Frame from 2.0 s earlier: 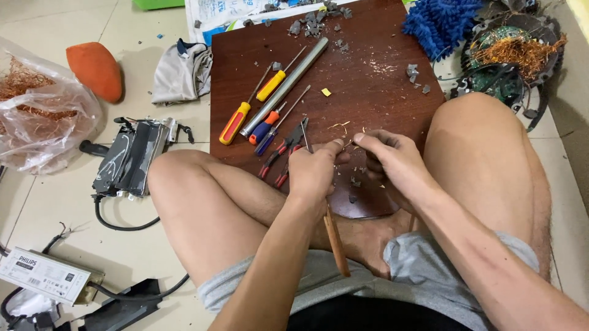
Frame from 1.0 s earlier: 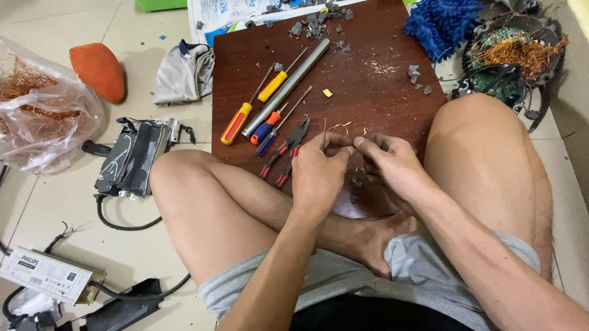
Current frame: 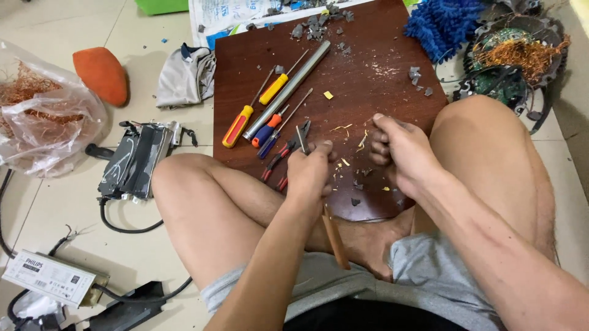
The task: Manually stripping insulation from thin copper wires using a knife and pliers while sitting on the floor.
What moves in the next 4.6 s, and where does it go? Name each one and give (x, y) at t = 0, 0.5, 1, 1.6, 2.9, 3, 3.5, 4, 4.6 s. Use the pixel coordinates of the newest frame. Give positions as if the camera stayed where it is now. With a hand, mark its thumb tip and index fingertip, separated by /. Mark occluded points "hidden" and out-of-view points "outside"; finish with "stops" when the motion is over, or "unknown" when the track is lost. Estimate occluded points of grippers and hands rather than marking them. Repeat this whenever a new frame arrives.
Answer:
wooden-handled knife: (323, 202) (326, 223) (324, 224) (333, 191) (350, 197) stops
red and black pliers: (289, 150) (289, 150) (289, 150) (289, 150) (289, 150) (289, 150) (298, 152) (327, 153) (338, 165)
small yellow wire-wound ring: hidden hidden hidden (362, 149) (370, 145) (370, 144) (384, 131) (379, 136) (366, 146)
small copper wire scrap: (376, 120) (480, 46) hidden hidden hidden hidden hidden hidden hidden
left hand: (328, 145)/(329, 152) (341, 164)/(328, 174) (334, 171)/(343, 175) (350, 169)/(353, 173) (317, 152)/(318, 151) (306, 153)/(289, 142) (299, 166)/(286, 155) (314, 175)/(312, 164) (331, 191)/(330, 155)
right hand: (372, 115)/(379, 126) (531, 13)/(524, 22) (371, 137)/(377, 141) (365, 151)/(364, 152) (379, 146)/(383, 146) (378, 144)/(378, 147) (389, 135)/(384, 140) (387, 140)/(383, 145) (379, 150)/(383, 148)

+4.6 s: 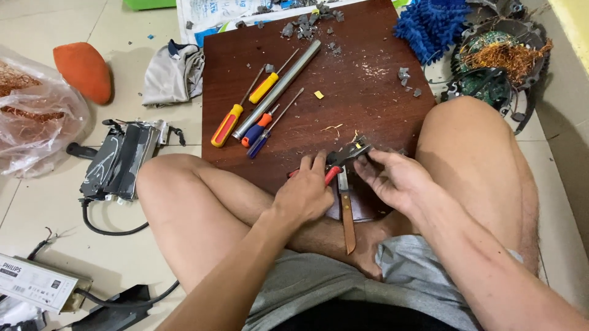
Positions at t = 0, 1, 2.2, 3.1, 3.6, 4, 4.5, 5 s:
red and black pliers: (331, 165) (324, 150) (326, 149) (280, 147) (276, 152) stops
small yellow wire-wound ring: (359, 146) (326, 121) (330, 119) (357, 142) (337, 152) (328, 149) (317, 149) (289, 150)
thin copper wire strands: hidden hidden hidden hidden hidden (342, 145) (354, 132) (342, 133)
left hand: (324, 191)/(322, 155) (334, 173)/(322, 160) (333, 170)/(320, 155) (311, 155)/(285, 133) (343, 162)/(338, 144) (336, 156)/(323, 144) (326, 156)/(312, 145) (300, 152)/(288, 147)
right hand: (371, 150)/(376, 148) (313, 216)/(329, 175) (309, 205)/(319, 179) (361, 133)/(362, 136) (345, 145)/(345, 145) (361, 135)/(358, 134) (394, 111)/(395, 108) (385, 113)/(394, 112)

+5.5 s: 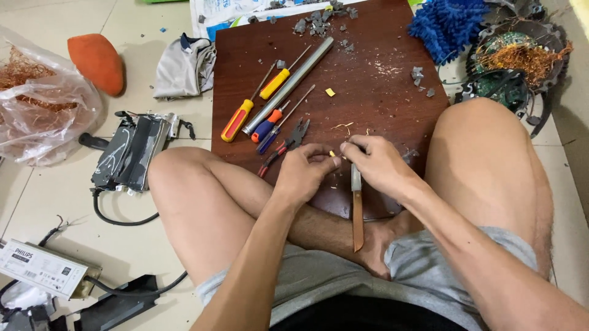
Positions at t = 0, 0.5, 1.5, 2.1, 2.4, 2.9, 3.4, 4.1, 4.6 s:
small yellow wire-wound ring: (332, 154) (347, 148) (274, 133) (298, 140) (324, 150) (361, 112) (349, 157) (290, 143) (298, 145)
thin copper wire strands: (341, 154) (354, 135) (364, 119) (317, 157) (335, 165) (371, 179) (365, 186) (362, 122) (370, 100)
left hand: (343, 163)/(335, 150) (355, 147)/(340, 132) (278, 132)/(276, 131) (303, 141)/(293, 134) (335, 158)/(322, 140) (325, 147)/(318, 137) (354, 160)/(349, 146) (292, 142)/(291, 137) (300, 142)/(291, 135)
right hand: (343, 146)/(344, 159) (359, 125)/(361, 137) (411, 104)/(411, 119) (360, 127)/(403, 99) (330, 151)/(330, 165) (359, 119)/(366, 139) (347, 130)/(363, 146) (420, 97)/(433, 115) (384, 79)/(398, 96)

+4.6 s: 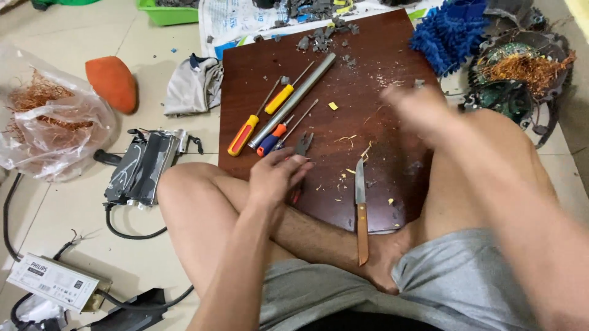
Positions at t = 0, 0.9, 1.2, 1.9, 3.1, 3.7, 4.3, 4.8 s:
small yellow wire-wound ring: (302, 159) (279, 147) (320, 147) (335, 153) (361, 153) (341, 160) (351, 158) (345, 168)
left hand: (303, 156)/(295, 150) (276, 146)/(274, 142) (320, 148)/(321, 141) (342, 154)/(342, 151) (360, 152)/(361, 144) (341, 157)/(336, 153) (341, 159)/(348, 147) (346, 165)/(344, 161)
right hand: (384, 94)/(400, 110) (480, 34)/(481, 42) (353, 121)/(388, 108) (336, 146)/(346, 163) (375, 119)/(380, 137) (395, 118)/(391, 129) (412, 92)/(410, 104) (414, 104)/(414, 118)

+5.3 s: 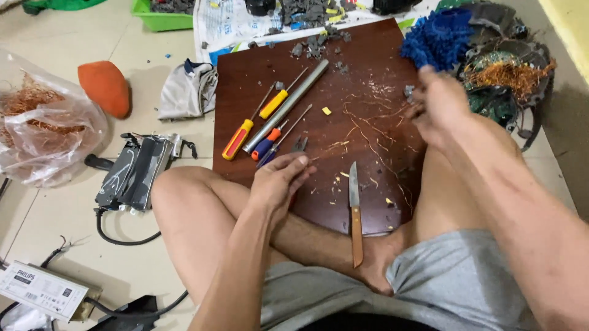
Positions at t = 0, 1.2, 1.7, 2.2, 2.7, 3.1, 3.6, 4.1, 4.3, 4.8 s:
small yellow wire-wound ring: (305, 160) (332, 164) (342, 156) (335, 159) (333, 164) (332, 159) (340, 165) (325, 168) (337, 182) (321, 162)
left hand: (305, 159)/(303, 152) (340, 166)/(338, 155) (343, 156)/(340, 151) (342, 160)/(345, 149) (331, 164)/(331, 156) (327, 164)/(336, 151) (341, 163)/(339, 160) (327, 166)/(326, 166) (342, 187)/(341, 179) (325, 158)/(322, 153)
right hand: (426, 67)/(423, 78) (342, 164)/(342, 172) (345, 150)/(342, 160) (342, 154)/(346, 160) (356, 141)/(356, 146) (368, 129)/(368, 136) (361, 139)/(358, 148) (371, 132)/(369, 141) (382, 128)/(381, 136) (354, 166)/(369, 135)

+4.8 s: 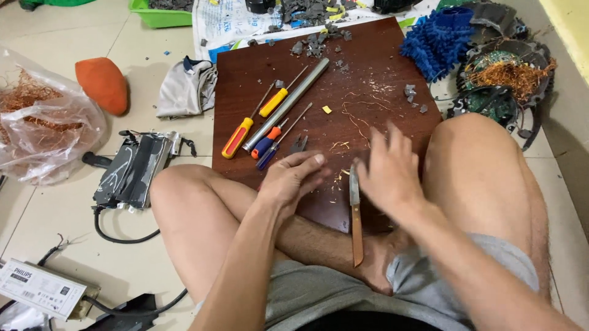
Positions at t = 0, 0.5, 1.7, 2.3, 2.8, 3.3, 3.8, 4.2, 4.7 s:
small yellow wire-wound ring: (321, 160) (327, 174) (303, 169) (310, 173) (310, 172) (310, 174) (308, 157) (307, 143) (292, 137)
thin copper wire strands: (365, 124) (365, 124) (365, 124) (366, 123) (349, 102) (348, 103) (474, 22) hidden hidden
left hand: (326, 156)/(323, 151) (332, 169)/(329, 168) (305, 169)/(303, 167) (312, 172)/(310, 173) (311, 172)/(310, 173) (312, 173)/(311, 176) (306, 153)/(308, 159) (306, 141)/(308, 146) (287, 140)/(294, 144)
right hand: (355, 165)/(370, 133) (330, 181)/(325, 159) (405, 136)/(396, 134) (385, 177)/(381, 169) (365, 140)/(372, 129) (362, 137)/(365, 131) (512, 4)/(509, 2) (502, 36)/(536, 20) (425, 61)/(426, 58)

